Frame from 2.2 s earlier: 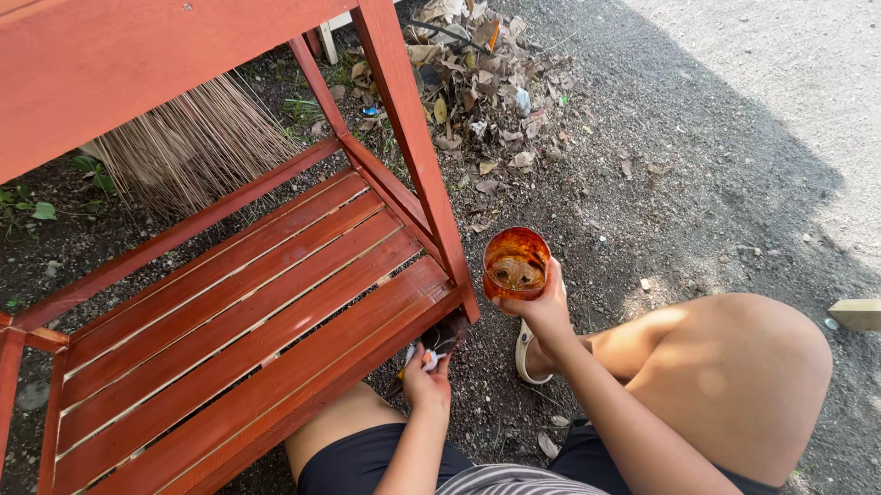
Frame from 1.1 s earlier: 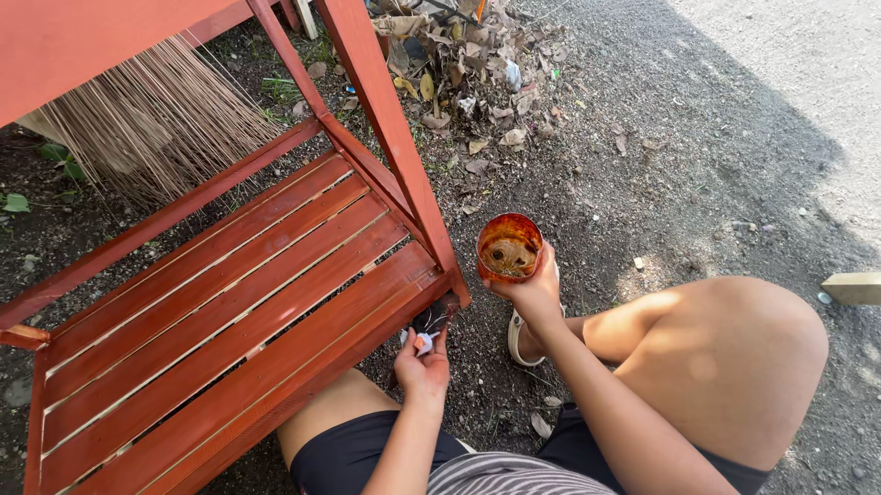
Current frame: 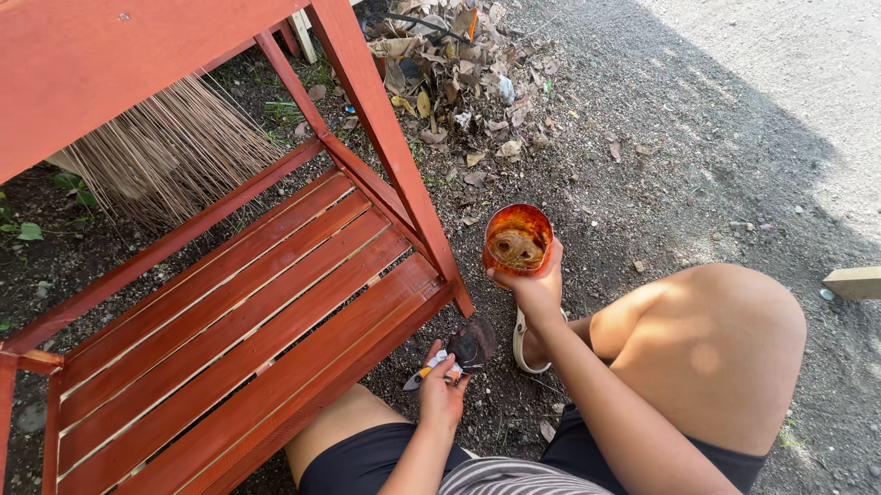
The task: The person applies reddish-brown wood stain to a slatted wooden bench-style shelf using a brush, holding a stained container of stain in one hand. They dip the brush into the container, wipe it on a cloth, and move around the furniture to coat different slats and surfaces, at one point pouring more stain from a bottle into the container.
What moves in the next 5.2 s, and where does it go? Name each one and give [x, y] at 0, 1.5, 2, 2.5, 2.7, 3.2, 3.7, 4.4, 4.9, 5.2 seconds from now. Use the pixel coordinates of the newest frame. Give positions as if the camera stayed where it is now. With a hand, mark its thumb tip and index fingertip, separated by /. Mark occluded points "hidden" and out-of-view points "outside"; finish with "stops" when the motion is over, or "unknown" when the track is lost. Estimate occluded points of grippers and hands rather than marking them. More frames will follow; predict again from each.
paintbrush with grey and yellow handle: [449, 363] [473, 337] [464, 341] [454, 334] [461, 333] [421, 327] [425, 323] [450, 336] [332, 360] [177, 465]
stained cut-off plastic bottle cup: [519, 241] [529, 218] [535, 219] [527, 215] [513, 214] [488, 209] [481, 210] [457, 190] [390, 253] [356, 293]
left hand: [447, 354]/[440, 345] [479, 347]/[483, 343] [470, 356]/[473, 344] [464, 348]/[464, 332] [471, 348]/[472, 338] [435, 336]/[427, 316] [439, 333]/[434, 318] [454, 356]/[456, 339] [356, 361]/[346, 339] [235, 441]/[177, 422]
right hand: [489, 270]/[535, 230] [497, 249]/[543, 212] [501, 248]/[547, 214] [494, 248]/[544, 206] [481, 249]/[536, 199] [454, 248]/[512, 194] [446, 248]/[500, 197] [417, 233]/[474, 178] [382, 317]/[400, 199] [369, 344]/[343, 245]

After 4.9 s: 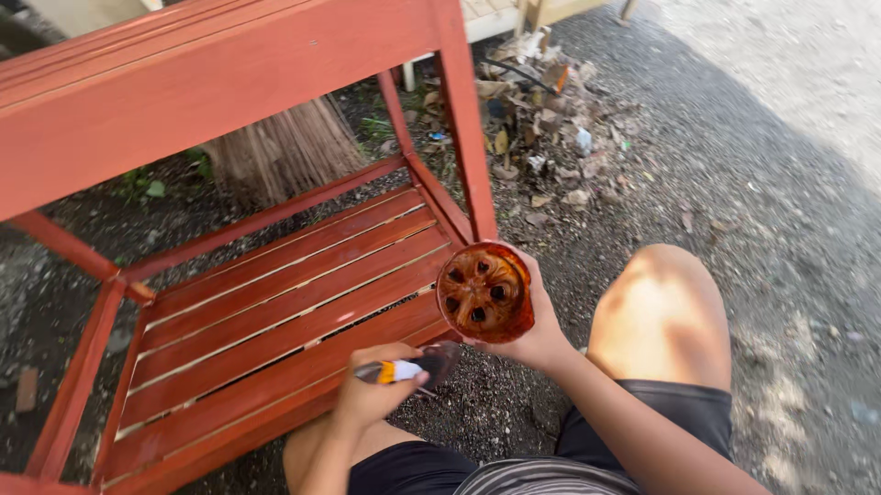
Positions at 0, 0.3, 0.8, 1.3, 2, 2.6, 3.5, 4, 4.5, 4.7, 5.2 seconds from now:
paintbrush with grey and yellow handle: [406, 368] [319, 417] [366, 417] [336, 433] [347, 449] [382, 404] outside [241, 485] [245, 479] [243, 478] [250, 484]
stained cut-off plastic bottle cup: [485, 292] [442, 317] [337, 392] [305, 419] [295, 434] [341, 370] [342, 385] [336, 399] [344, 407] [345, 405] [351, 403]
left hand: [426, 375]/[420, 354] [357, 411]/[327, 384] [368, 429]/[367, 422] [339, 440]/[334, 430] [348, 455]/[334, 451] [397, 409]/[384, 396] outside [267, 494]/[259, 482] [276, 481]/[262, 471] [277, 476]/[263, 467] [280, 486]/[263, 477]
right hand: [466, 343]/[502, 250] [443, 363]/[439, 275] [364, 428]/[326, 364] [336, 438]/[289, 399] [318, 449]/[285, 420] [358, 389]/[332, 355] [359, 419]/[334, 357] [358, 429]/[319, 373] [367, 435]/[330, 376] [366, 435]/[334, 379] [370, 435]/[340, 379]

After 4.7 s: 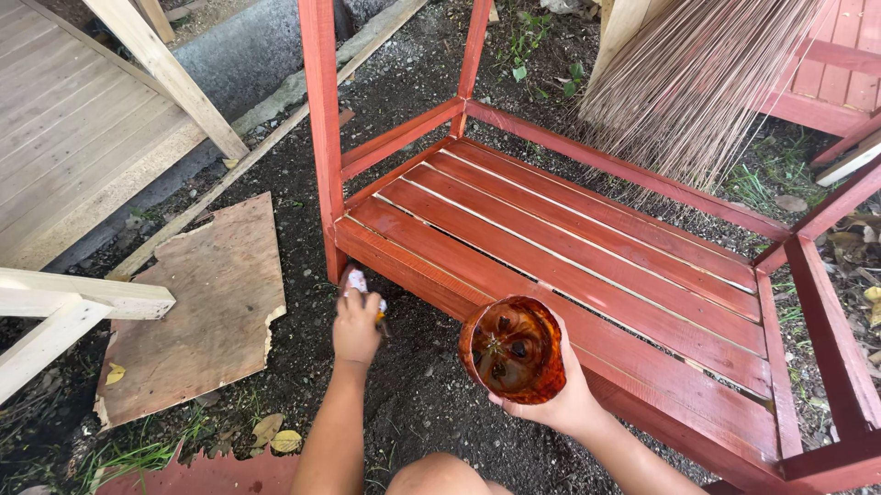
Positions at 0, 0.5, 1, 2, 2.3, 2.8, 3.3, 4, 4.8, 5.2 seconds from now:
paintbrush with grey and yellow handle: [359, 292] [357, 301] [352, 292] [312, 327] [294, 301] [278, 237] hidden hidden outside outside
stained cut-off plastic bottle cup: [513, 349] [517, 355] [518, 355] [504, 363] [518, 353] [554, 302] hidden hidden outside outside
left hand: [376, 322]/[378, 302] [369, 331]/[369, 310] [366, 308]/[362, 293] [317, 315]/[311, 325] [297, 290]/[290, 304] [293, 225]/[269, 229] unknown
right hand: [498, 403]/[532, 313] [499, 407]/[532, 320] [503, 406]/[530, 319] [488, 415]/[516, 328] [503, 406]/[529, 324] [541, 365]/[565, 262] unknown

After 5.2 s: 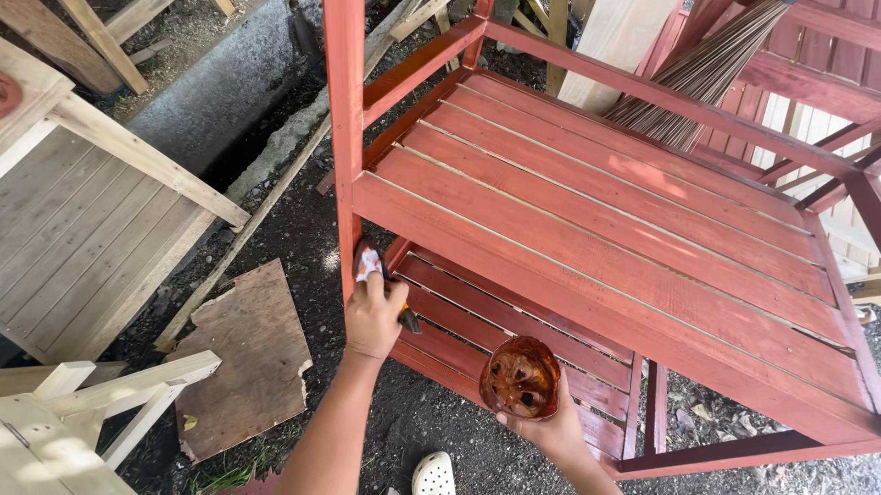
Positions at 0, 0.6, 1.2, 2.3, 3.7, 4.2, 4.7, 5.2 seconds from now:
paintbrush with grey and yellow handle: [377, 279] [370, 298] [363, 312] [429, 413] [665, 449] outside hidden outside
stained cut-off plastic bottle cup: [522, 380] [497, 379] [473, 382] [590, 476] outside outside outside hidden
left hand: [395, 301]/[397, 291] [389, 321]/[392, 306] [375, 334]/[381, 330] [437, 431]/[435, 406] [678, 450]/[672, 434] outside unknown
right hand: [501, 416]/[539, 361] [477, 418]/[511, 364] [454, 420]/[485, 367] outside/[592, 460] outside outside outside outside

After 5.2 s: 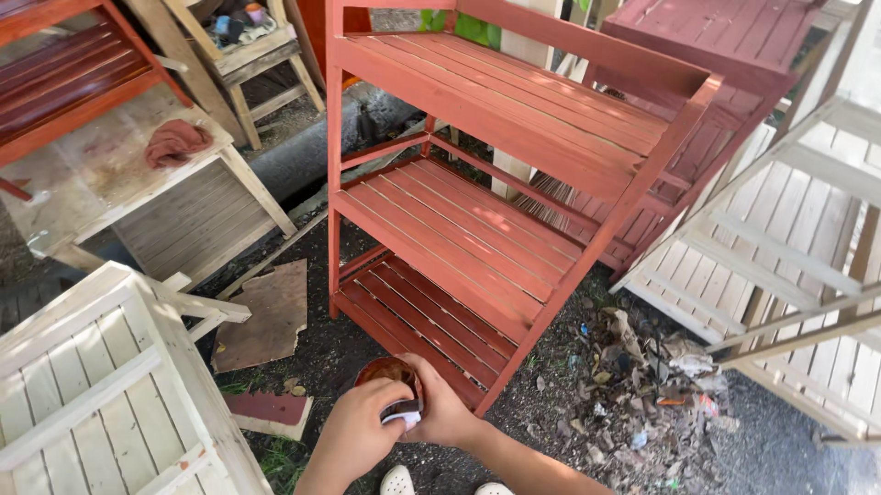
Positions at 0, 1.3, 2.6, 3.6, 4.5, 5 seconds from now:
paintbrush with grey and yellow handle: [401, 411] hidden hidden outside stops
stained cut-off plastic bottle cup: [390, 385] outside outside outside stops
left hand: [403, 421]/[404, 400] outside outside outside outside outside
right hand: [393, 438]/[396, 358] outside outside outside outside outside

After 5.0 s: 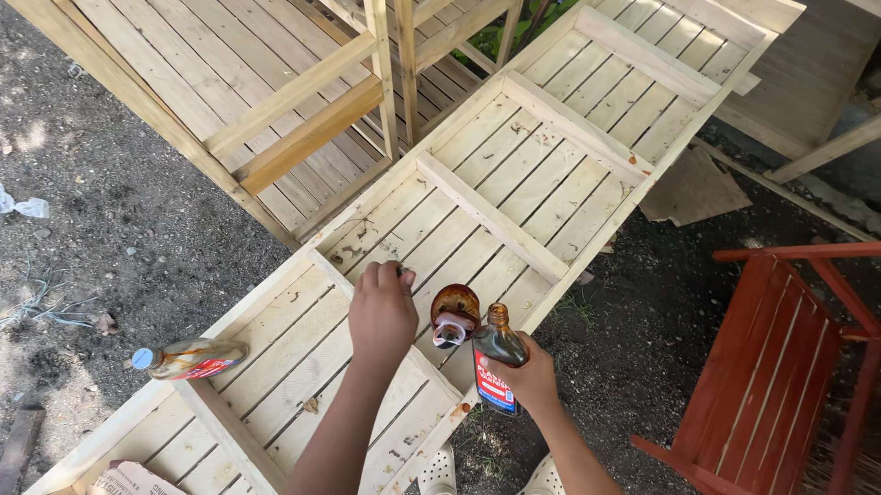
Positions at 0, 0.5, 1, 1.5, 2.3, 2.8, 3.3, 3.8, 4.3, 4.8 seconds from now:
dark glass varnish bottle with red and blue label: [497, 362] [524, 355] [518, 348] [514, 351] [514, 352] [514, 350] [514, 345] [526, 299] [505, 267] [368, 269]
small bottle cap: [402, 274] hidden hidden hidden hidden hidden [458, 298] hidden hidden hidden
left hand: [408, 272]/[399, 270] [431, 301]/[426, 295] [435, 311]/[430, 308] [433, 320]/[427, 317] [433, 321]/[426, 320] [436, 317]/[431, 314] [460, 305]/[453, 289] [511, 282]/[508, 275] [474, 260]/[497, 238] [336, 233]/[315, 254]
right hand: [484, 362]/[495, 346] [503, 364]/[515, 341] [498, 357]/[514, 340] [496, 360]/[512, 345] [498, 361]/[511, 344] [499, 359]/[511, 342] [499, 357]/[514, 336] [506, 313]/[520, 294] [490, 284]/[500, 254] [362, 287]/[372, 253]

